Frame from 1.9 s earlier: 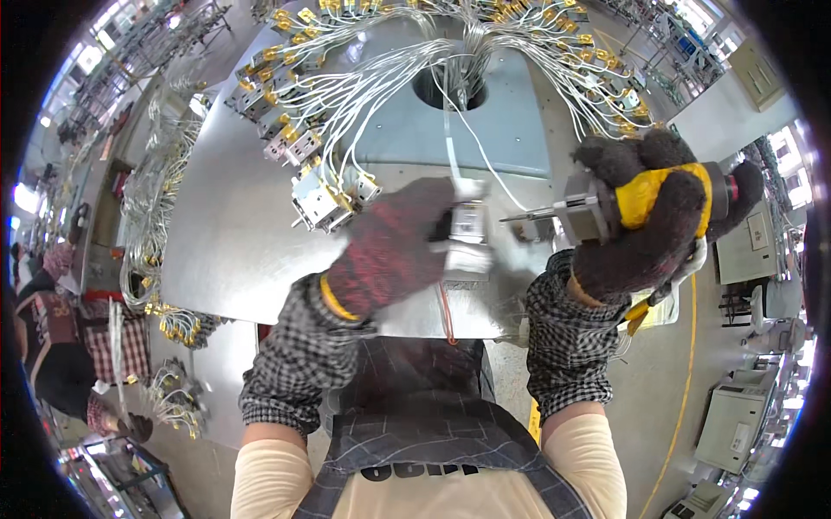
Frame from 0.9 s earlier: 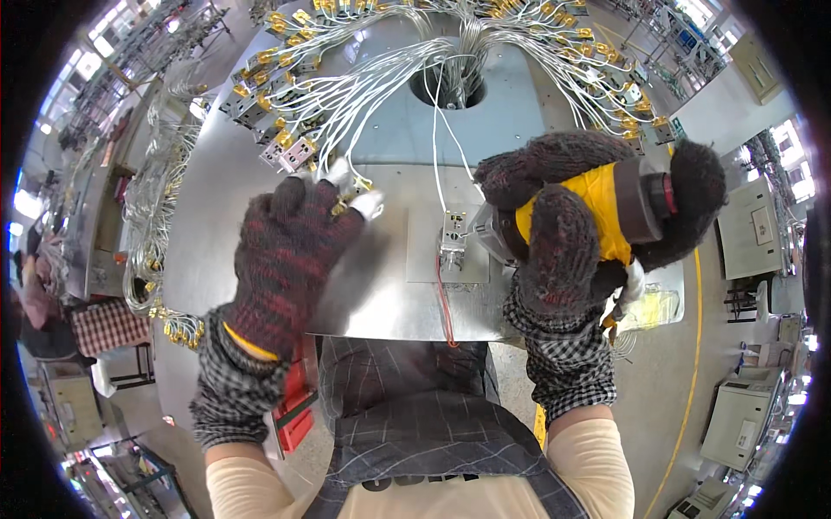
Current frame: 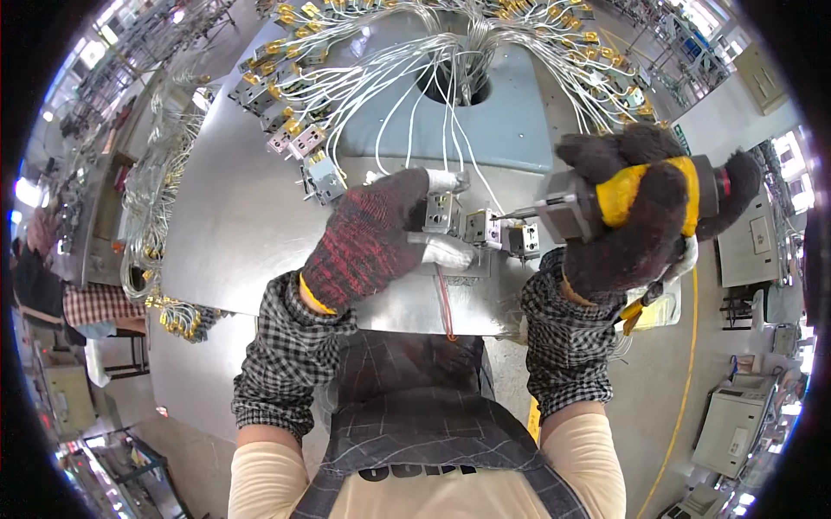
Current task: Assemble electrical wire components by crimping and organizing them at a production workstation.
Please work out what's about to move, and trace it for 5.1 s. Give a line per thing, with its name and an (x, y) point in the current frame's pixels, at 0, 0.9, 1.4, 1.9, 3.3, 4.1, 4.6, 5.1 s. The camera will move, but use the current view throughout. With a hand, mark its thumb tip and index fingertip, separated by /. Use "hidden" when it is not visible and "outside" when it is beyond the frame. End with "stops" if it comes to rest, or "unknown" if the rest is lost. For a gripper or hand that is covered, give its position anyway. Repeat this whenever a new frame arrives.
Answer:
electric screwdriver with yellow tape: (632, 199) (600, 197) (594, 210) (575, 230) (576, 217) (652, 199) (583, 206) (572, 202)
metal thermostat with capillary tube: (440, 211) (456, 231) (461, 230) (456, 229) hidden hidden hidden hidden
metal thermostat with capillary tube: (379, 180) (379, 180) (379, 180) (383, 182) (455, 227) (455, 227) hidden hidden
metal thermostat with capillary tube: hidden hidden hidden hidden (396, 223) (478, 224) (460, 226) (457, 231)
metal thermostat with capillary tube: (323, 179) (323, 179) (323, 179) (323, 179) (323, 179) (323, 179) (323, 179) (347, 209)
left hand: (455, 250)/(453, 187) (463, 263)/(457, 207) (468, 272)/(460, 207) (409, 251)/(417, 222) (379, 224)/(398, 192) (479, 259)/(475, 204) (477, 265)/(455, 203) (331, 186)/(324, 136)
right hand: (679, 189)/(704, 152) (636, 198)/(691, 139) (620, 182)/(707, 143) (633, 244)/(622, 162) (563, 201)/(611, 144) (649, 180)/(672, 139) (601, 184)/(688, 145) (661, 199)/(601, 128)

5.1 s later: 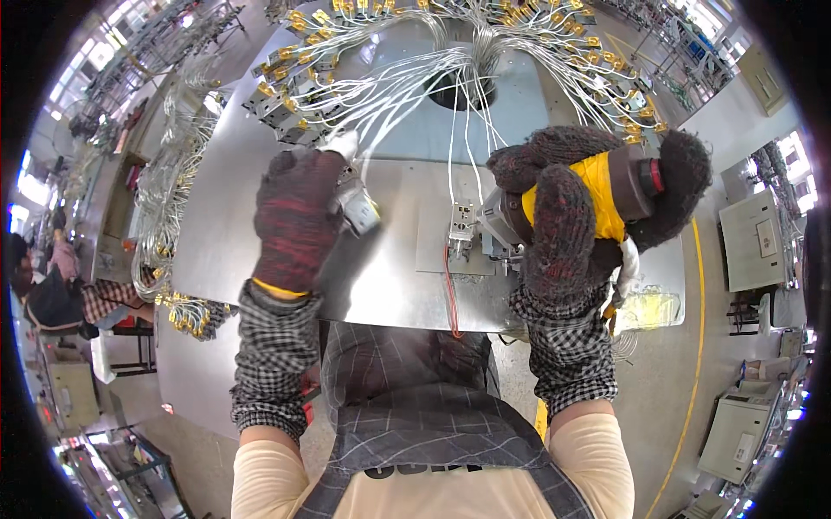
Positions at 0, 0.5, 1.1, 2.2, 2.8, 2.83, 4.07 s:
electric screwdriver with yellow tape: (574, 197) (571, 191) (579, 176) (633, 196) (590, 199) (587, 200) (432, 234)
metal thermostat with capillary tube: (357, 208) (389, 242) (414, 229) (471, 220) (467, 224) (467, 225) hidden
left hand: (341, 185)/(335, 137) (380, 222)/(403, 182) (449, 265)/(438, 200) (493, 254)/(477, 189) (486, 262)/(467, 202) (486, 262)/(466, 201) (397, 264)/(408, 210)
right hand: (660, 193)/(600, 125) (582, 168)/(560, 113) (611, 153)/(663, 102) (678, 180)/(713, 146) (619, 192)/(695, 149) (617, 191)/(689, 147) (399, 277)/(397, 178)

